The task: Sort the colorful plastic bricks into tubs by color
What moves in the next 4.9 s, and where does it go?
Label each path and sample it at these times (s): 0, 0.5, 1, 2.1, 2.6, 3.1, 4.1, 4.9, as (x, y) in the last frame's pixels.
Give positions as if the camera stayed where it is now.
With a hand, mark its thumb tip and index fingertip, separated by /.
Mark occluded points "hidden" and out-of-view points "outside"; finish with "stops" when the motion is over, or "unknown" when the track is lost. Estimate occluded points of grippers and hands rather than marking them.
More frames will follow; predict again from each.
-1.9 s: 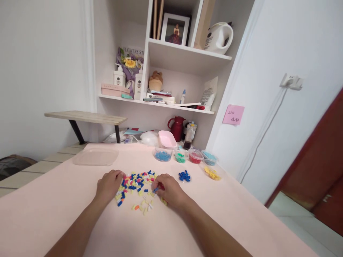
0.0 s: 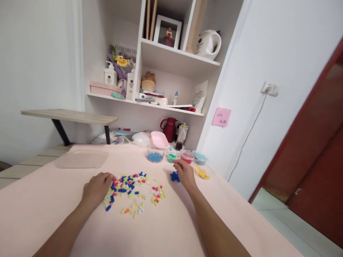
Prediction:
right hand: (177, 165)/(172, 163) (140, 194)/(133, 193) (139, 191)/(136, 194) (184, 166)/(179, 164) (183, 169)/(179, 166) (172, 168)/(166, 165) (154, 181)/(150, 170) (149, 180)/(148, 174)

